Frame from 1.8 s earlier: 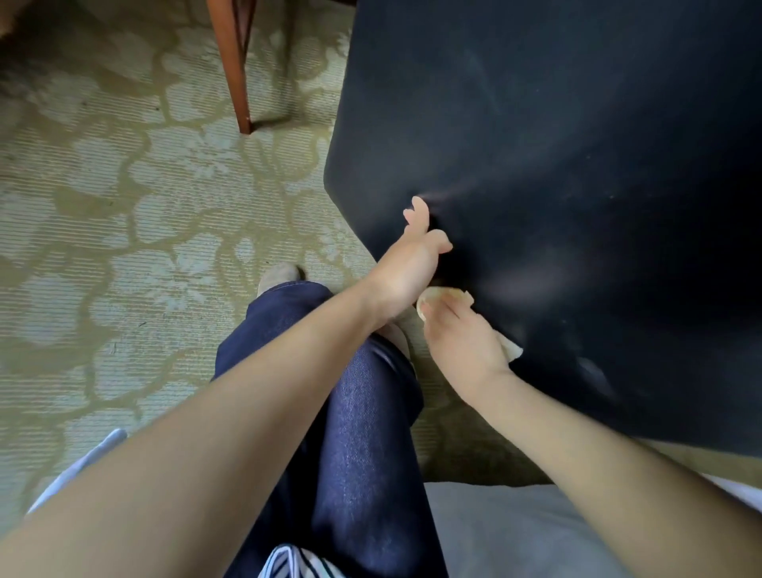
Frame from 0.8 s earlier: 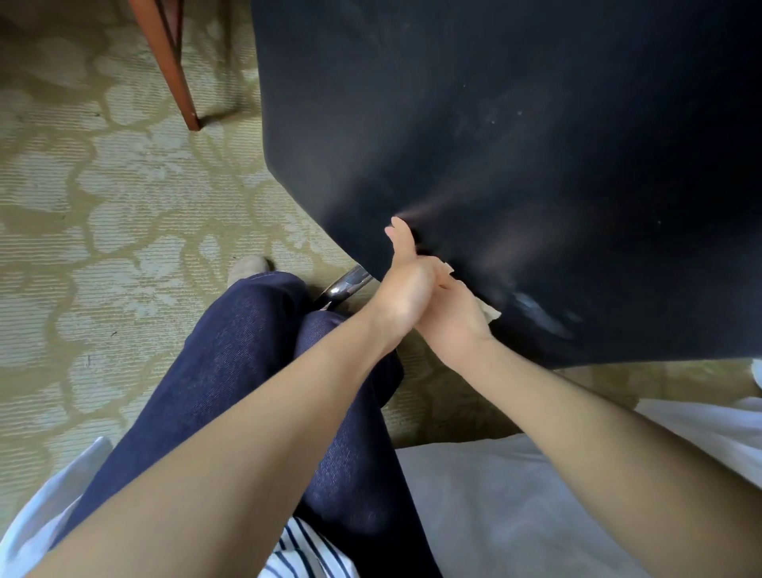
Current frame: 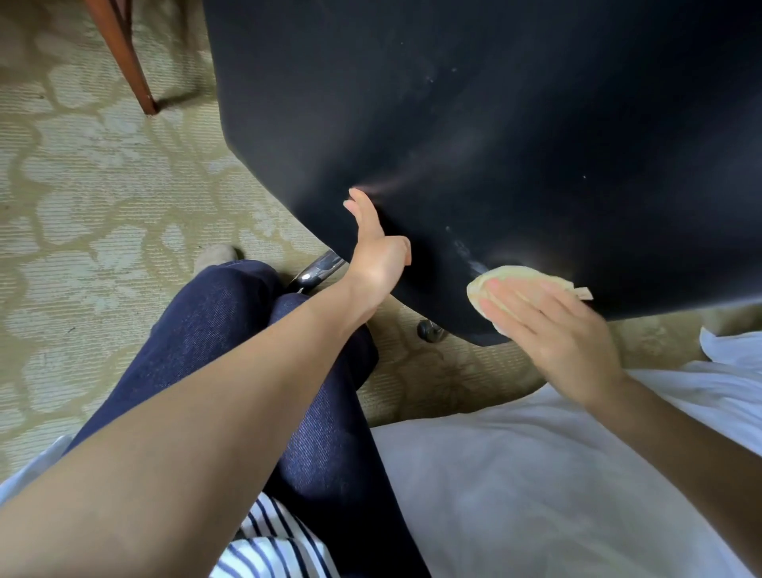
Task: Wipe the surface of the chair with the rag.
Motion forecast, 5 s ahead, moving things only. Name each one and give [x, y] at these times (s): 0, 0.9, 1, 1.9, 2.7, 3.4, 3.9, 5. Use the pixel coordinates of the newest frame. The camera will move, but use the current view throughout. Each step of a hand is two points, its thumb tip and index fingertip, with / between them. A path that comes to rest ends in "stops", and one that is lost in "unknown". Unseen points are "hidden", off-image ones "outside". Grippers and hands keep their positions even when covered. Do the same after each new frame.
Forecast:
stained yellow rag: [518, 294] [478, 337] [492, 324] hidden hidden hidden outside [542, 66]
black leather swivel chair: [476, 131] [490, 130] [509, 131] hidden hidden hidden outside outside
left hand: [402, 258]/[356, 194] [438, 288]/[416, 209] [471, 314]/[444, 225] unknown
right hand: [512, 310]/[489, 289] [487, 361]/[459, 336] [507, 354]/[475, 327] unknown

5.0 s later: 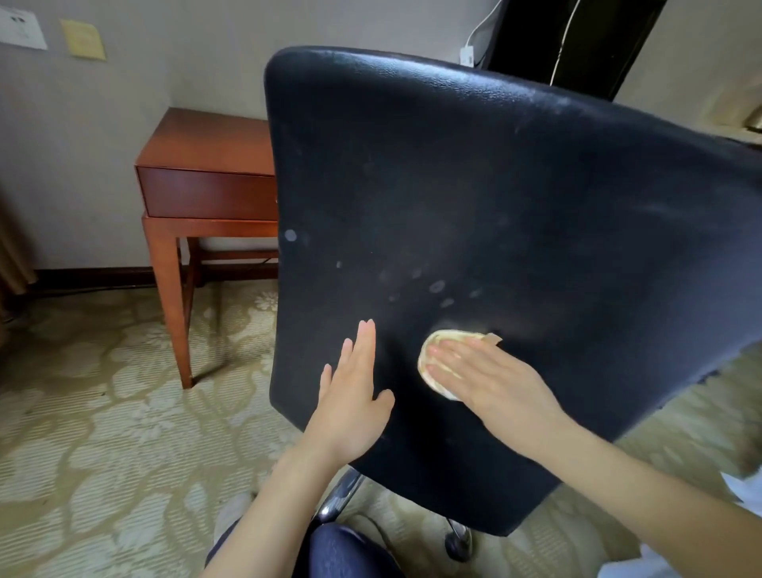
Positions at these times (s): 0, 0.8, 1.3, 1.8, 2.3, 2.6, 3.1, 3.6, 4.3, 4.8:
stained yellow rag: [452, 360] [440, 364] [383, 223] [303, 276] [390, 369] [460, 363] [343, 265] [384, 433] [490, 449] [471, 444]
black leather swivel chair: [476, 280] [476, 270] [461, 269] [424, 251] [452, 276] [475, 271] [463, 256] [439, 308] [470, 324] [482, 336]
left hand: [379, 386]/[363, 315] [368, 407]/[349, 341] [337, 387]/[314, 326] [307, 385]/[285, 330] [329, 402]/[312, 344] [366, 418]/[351, 357] [336, 414]/[320, 353] [340, 461]/[327, 402] [415, 481]/[401, 418] [449, 409]/[448, 418]
right hand: [477, 365]/[440, 353] [468, 413]/[431, 370] [373, 251]/[357, 196] [303, 303]/[283, 265] [416, 409]/[373, 365] [513, 428]/[457, 368] [338, 291]/[318, 250] [396, 458]/[382, 438] [508, 464]/[468, 446] [488, 504]/[476, 491]

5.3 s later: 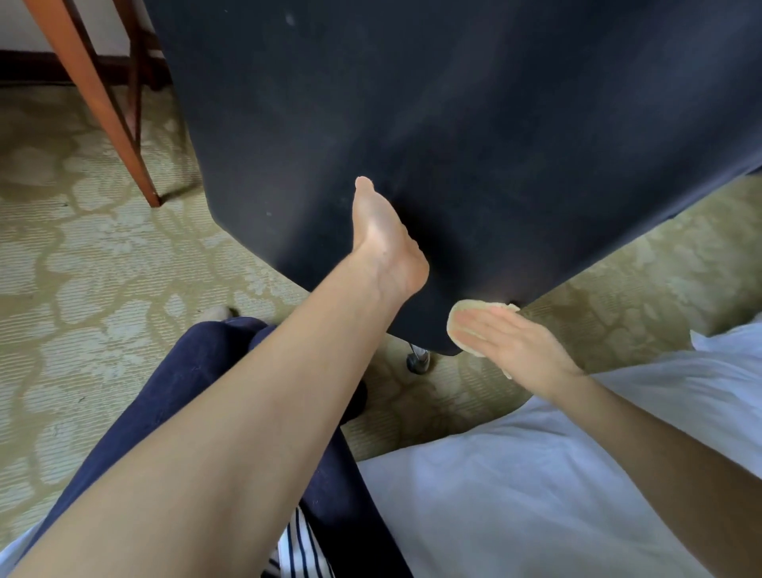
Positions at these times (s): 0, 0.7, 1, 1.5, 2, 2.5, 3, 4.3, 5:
stained yellow rag: [476, 324] [442, 336] [448, 366] [589, 278] outside hidden outside hidden outside
black leather swivel chair: [441, 131] [422, 132] [435, 117] [473, 28] [463, 20] outside outside outside outside
left hand: [370, 175]/[396, 205] [380, 226]/[389, 231] [392, 232]/[397, 235] [400, 223]/[414, 207] outside unknown
right hand: [503, 324]/[464, 316] [452, 360]/[418, 329] [466, 363]/[470, 336] [625, 270]/[603, 268] outside unknown

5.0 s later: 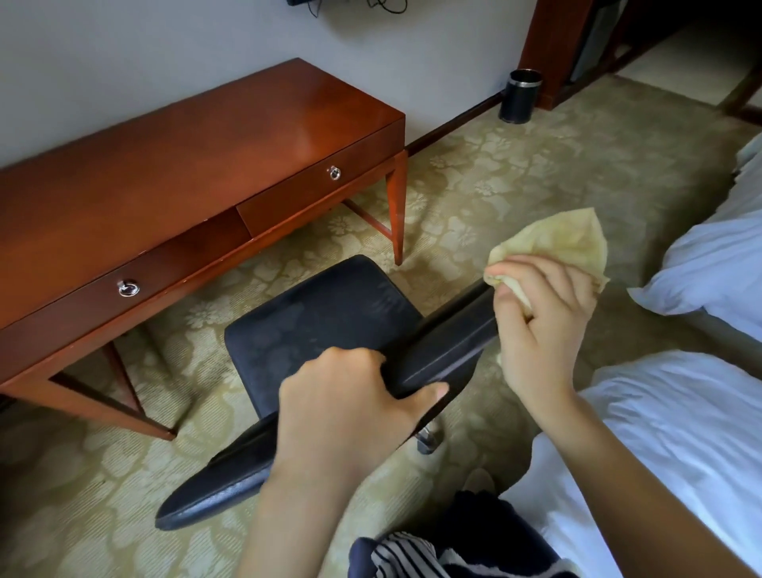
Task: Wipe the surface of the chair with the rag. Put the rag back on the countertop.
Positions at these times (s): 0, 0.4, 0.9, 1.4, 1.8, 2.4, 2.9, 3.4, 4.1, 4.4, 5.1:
stained yellow rag: [555, 253] [578, 247] [693, 183] [733, 28] [737, 6] outside outside outside outside outside outside
black leather swivel chair: [339, 375] [427, 346] [554, 260] hidden hidden hidden hidden hidden hidden hidden hidden
left hand: [453, 381]/[381, 390] [600, 256]/[562, 255] [705, 152]/[656, 175] [733, 15]/[744, 16] outside outside outside outside outside outside outside
right hand: [509, 283]/[488, 267] [575, 228]/[556, 217] [699, 141]/[691, 128] [740, 22]/outside outside outside outside outside outside outside outside

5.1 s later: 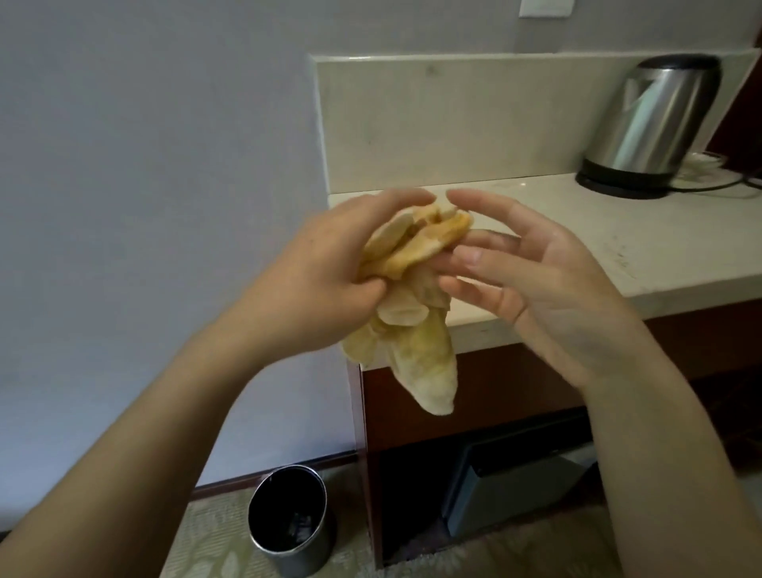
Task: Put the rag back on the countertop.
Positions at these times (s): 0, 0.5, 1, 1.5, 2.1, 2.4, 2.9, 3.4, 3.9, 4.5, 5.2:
stained yellow rag: [407, 298] [419, 277] [436, 297] [434, 282] [445, 254] [443, 249] [423, 235] [345, 167] [272, 74] [463, 255] [434, 275]
left hand: [396, 272]/[437, 194] [401, 211]/[426, 162] [415, 287]/[419, 261] [416, 194]/[424, 203] [429, 223]/[416, 240] [403, 188]/[408, 178] [408, 120]/[438, 131] [282, 15]/[313, 1] outside [405, 190]/[432, 192] [386, 233]/[383, 237]
right hand: [454, 250]/[452, 189] [461, 210]/[459, 203] [457, 287]/[459, 264] [454, 221]/[454, 203] [466, 139]/[464, 142] [482, 164]/[483, 149] [473, 156]/[468, 141] [325, 44]/[354, 66] outside [459, 227]/[463, 222] [463, 229]/[478, 218]

